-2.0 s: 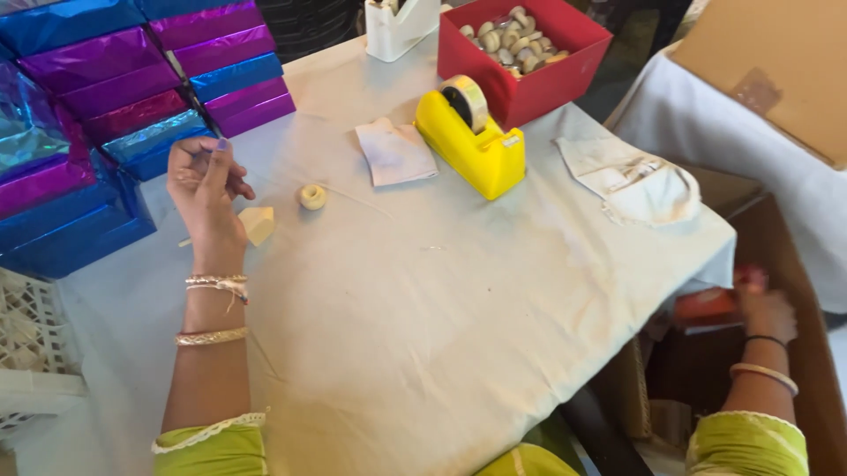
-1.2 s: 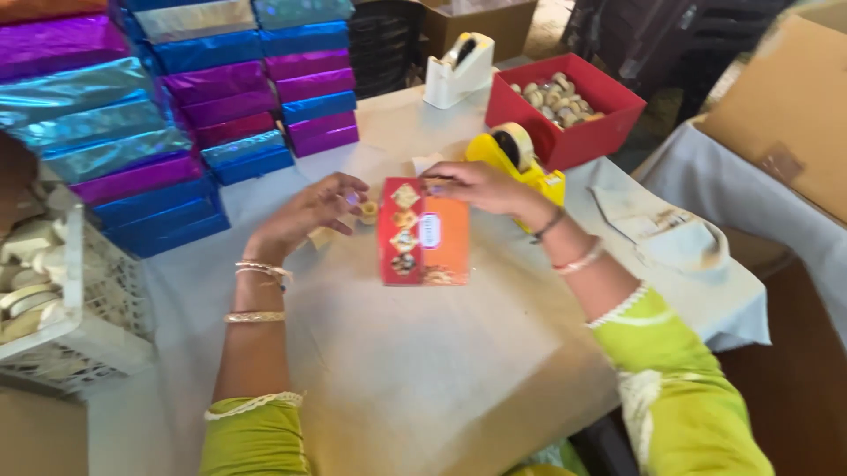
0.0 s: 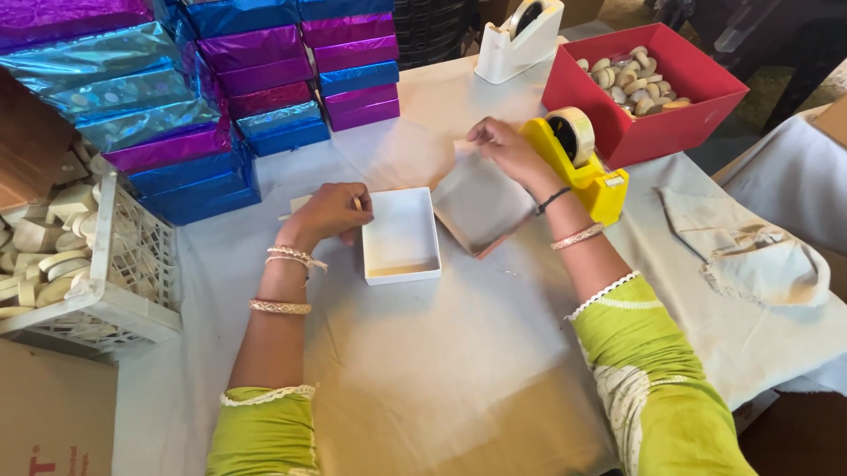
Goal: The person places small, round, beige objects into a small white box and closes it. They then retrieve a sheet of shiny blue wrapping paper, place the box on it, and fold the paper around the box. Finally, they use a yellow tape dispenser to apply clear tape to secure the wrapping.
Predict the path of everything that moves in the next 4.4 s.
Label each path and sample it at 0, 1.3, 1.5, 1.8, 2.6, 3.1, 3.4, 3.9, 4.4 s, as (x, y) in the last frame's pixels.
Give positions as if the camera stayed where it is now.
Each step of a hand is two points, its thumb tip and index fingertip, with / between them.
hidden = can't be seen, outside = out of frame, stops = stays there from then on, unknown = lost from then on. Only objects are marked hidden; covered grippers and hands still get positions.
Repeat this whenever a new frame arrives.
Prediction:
orange and red printed box lid: (479, 201) (487, 220) stops
small white box base: (401, 235) (394, 217) stops
beige wooden spinning top: (350, 217) (350, 217) (350, 217) (338, 213) (366, 190) (362, 202) stops
beige wooden spinning top: (300, 205) (300, 205) (300, 205) (300, 205) (300, 205) (300, 205) (300, 205) (309, 215) (351, 193)
left hand: (369, 218)/(365, 213) (364, 198)/(357, 187) (332, 209)/(322, 185) (345, 230)/(330, 204) (380, 202)/(352, 177) (372, 233)/(357, 185) (371, 237)/(357, 185) (320, 227)/(304, 184) (359, 209)/(345, 177)
right hand: (478, 150)/(468, 140) (425, 182)/(419, 174) (418, 164)/(412, 151) (400, 182)/(402, 166) (364, 181)/(372, 172) (370, 214)/(370, 187) (367, 214)/(369, 184) (379, 179)/(386, 157) (383, 163)/(386, 159)

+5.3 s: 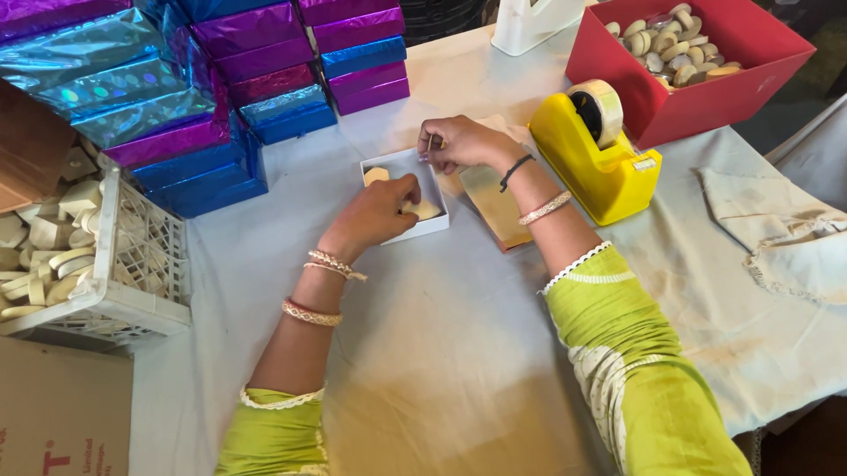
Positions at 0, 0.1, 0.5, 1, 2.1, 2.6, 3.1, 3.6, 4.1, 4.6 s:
orange and red printed box lid: (503, 209) (503, 209) (503, 209) (503, 209) (503, 209) (503, 209) (503, 209) (487, 207) (397, 124) (249, 221)
small white box base: (408, 192) (408, 192) (408, 192) (408, 192) (408, 192) (408, 192) (408, 192) (408, 192) (397, 198) (395, 220)
round beige wooden ring: (448, 151) (448, 151) (448, 151) (445, 147) (444, 144) (405, 175) (411, 180) (411, 180) (411, 180) hidden
left hand: (411, 216)/(411, 201) (414, 217)/(411, 205) (415, 226)/(420, 199) (358, 190)/(348, 192) (356, 195)/(350, 210) (354, 196)/(350, 207) (355, 198)/(348, 208) (354, 194)/(350, 205) (363, 185)/(357, 189) (344, 159)/(350, 172)
right hand: (422, 158)/(425, 152) (424, 157)/(428, 150) (452, 128)/(453, 121) (440, 166)/(437, 145) (447, 160)/(441, 144) (411, 188)/(398, 157) (407, 184)/(400, 155) (480, 172)/(472, 161) (452, 76)/(446, 54) (377, 169)/(359, 148)

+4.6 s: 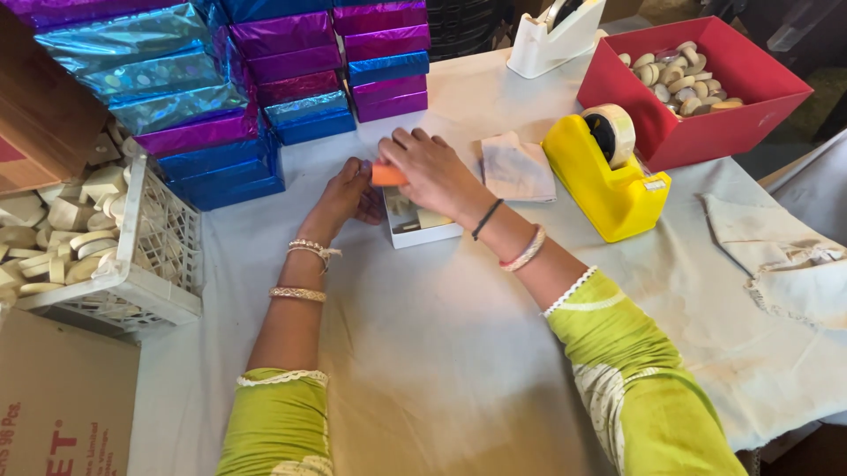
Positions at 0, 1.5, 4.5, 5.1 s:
orange and red printed box lid: (404, 182) (411, 177) (414, 179) (386, 175)
left hand: (369, 164)/(372, 177) (387, 189)/(367, 152) (390, 184)/(375, 162) (340, 121)/(317, 96)
right hand: (404, 174)/(389, 153) (431, 175)/(435, 150) unknown

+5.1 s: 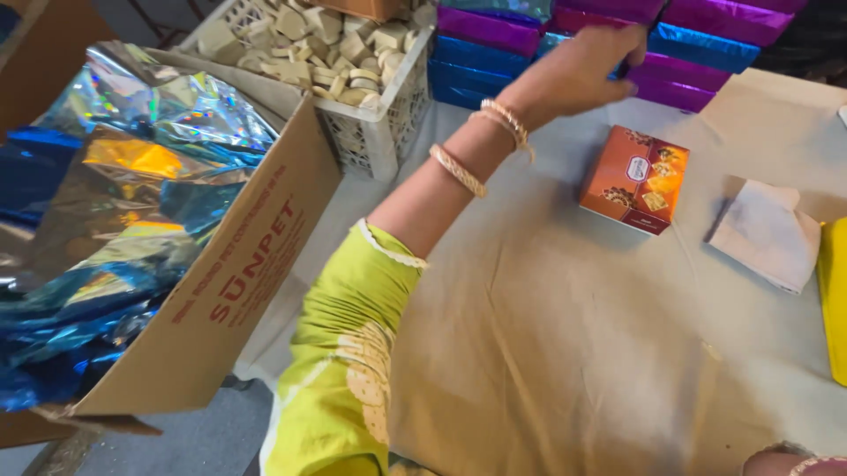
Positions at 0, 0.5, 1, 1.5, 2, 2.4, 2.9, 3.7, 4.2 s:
shiny blue wrapping sheet: (33, 178) (33, 178) (33, 178) (59, 148) (48, 139) (72, 137) (33, 142) outside hidden
left hand: (637, 90)/(636, 54) outside (117, 109)/(116, 112) (104, 119)/(95, 106) (105, 102)/(92, 83) (104, 100)/(94, 92) (97, 106)/(86, 91) (71, 70)/(64, 68) (70, 81)/(54, 77)

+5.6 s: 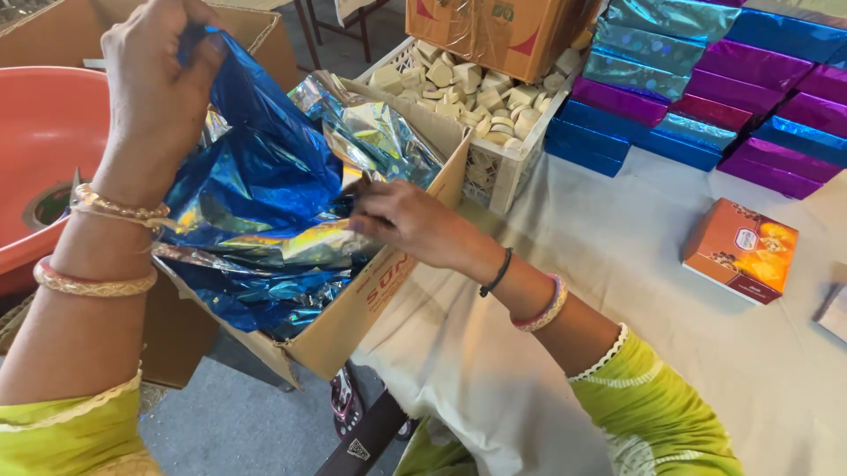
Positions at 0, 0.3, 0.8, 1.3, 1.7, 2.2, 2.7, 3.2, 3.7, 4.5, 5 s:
shiny blue wrapping sheet: (258, 152) (305, 174) (357, 168) (400, 133) (552, 186) (704, 295) (691, 274) (719, 249) (707, 283) (657, 296) (646, 316)
left hand: (224, 49)/(217, 36) (321, 93)/(322, 86) (293, 219)/(280, 158) (286, 235)/(303, 206) (280, 144)/(271, 142) (813, 184)/(773, 128) (792, 174)/(823, 166) (800, 340)/(835, 338) (811, 205)/(813, 197) (719, 248)/(720, 231) (698, 333)/(736, 290)
right hand: (353, 232)/(357, 220) (339, 178)/(355, 134) (400, 114)/(409, 121) (591, 45)/(591, 34) (819, 108)/(838, 117) outside (833, 252)/(846, 233) outside (828, 338)/(825, 332) (786, 300)/(779, 297) (801, 275)/(800, 284)

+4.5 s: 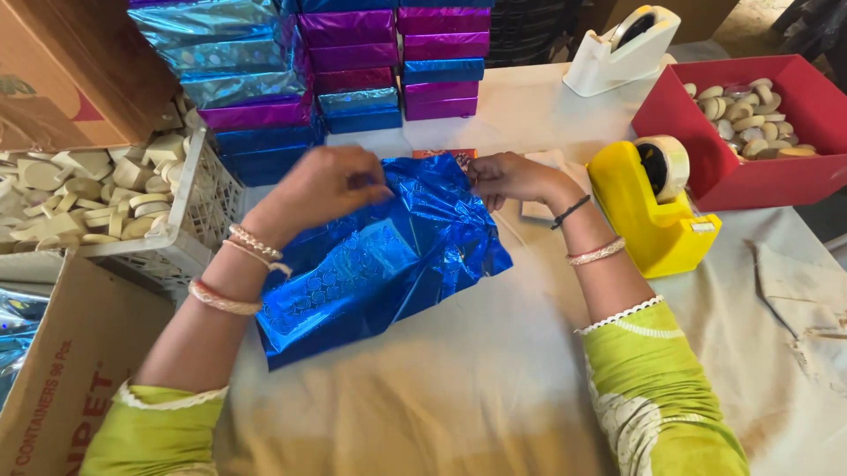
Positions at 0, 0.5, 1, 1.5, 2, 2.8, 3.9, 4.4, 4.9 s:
orange and red printed box lid: (447, 156) (447, 156) (429, 174) (420, 173) (487, 129) (396, 191) (436, 239) (452, 282) (460, 276)
small white box base: hidden hidden hidden hidden hidden hidden (450, 206) (450, 233) (450, 227)
shiny blue wrapping sheet: (384, 258) (386, 282) (372, 285) (378, 288) (381, 262) (407, 273) (408, 243) (402, 231) (406, 226)
left hand: (383, 197)/(376, 182) (429, 267)/(431, 214) (431, 273)/(441, 224) (430, 274)/(445, 229) (434, 274)/(451, 237) (465, 260)/(479, 239) (415, 237)/(422, 197) (427, 267)/(447, 221) (447, 268)/(438, 209)
right hand: (473, 192)/(471, 191) (476, 163)/(484, 167) (449, 182)/(469, 150) (455, 179)/(458, 153) (516, 122)/(521, 103) (416, 188)/(419, 148) (476, 202)/(472, 191) (481, 192)/(472, 172) (485, 172)/(486, 169)

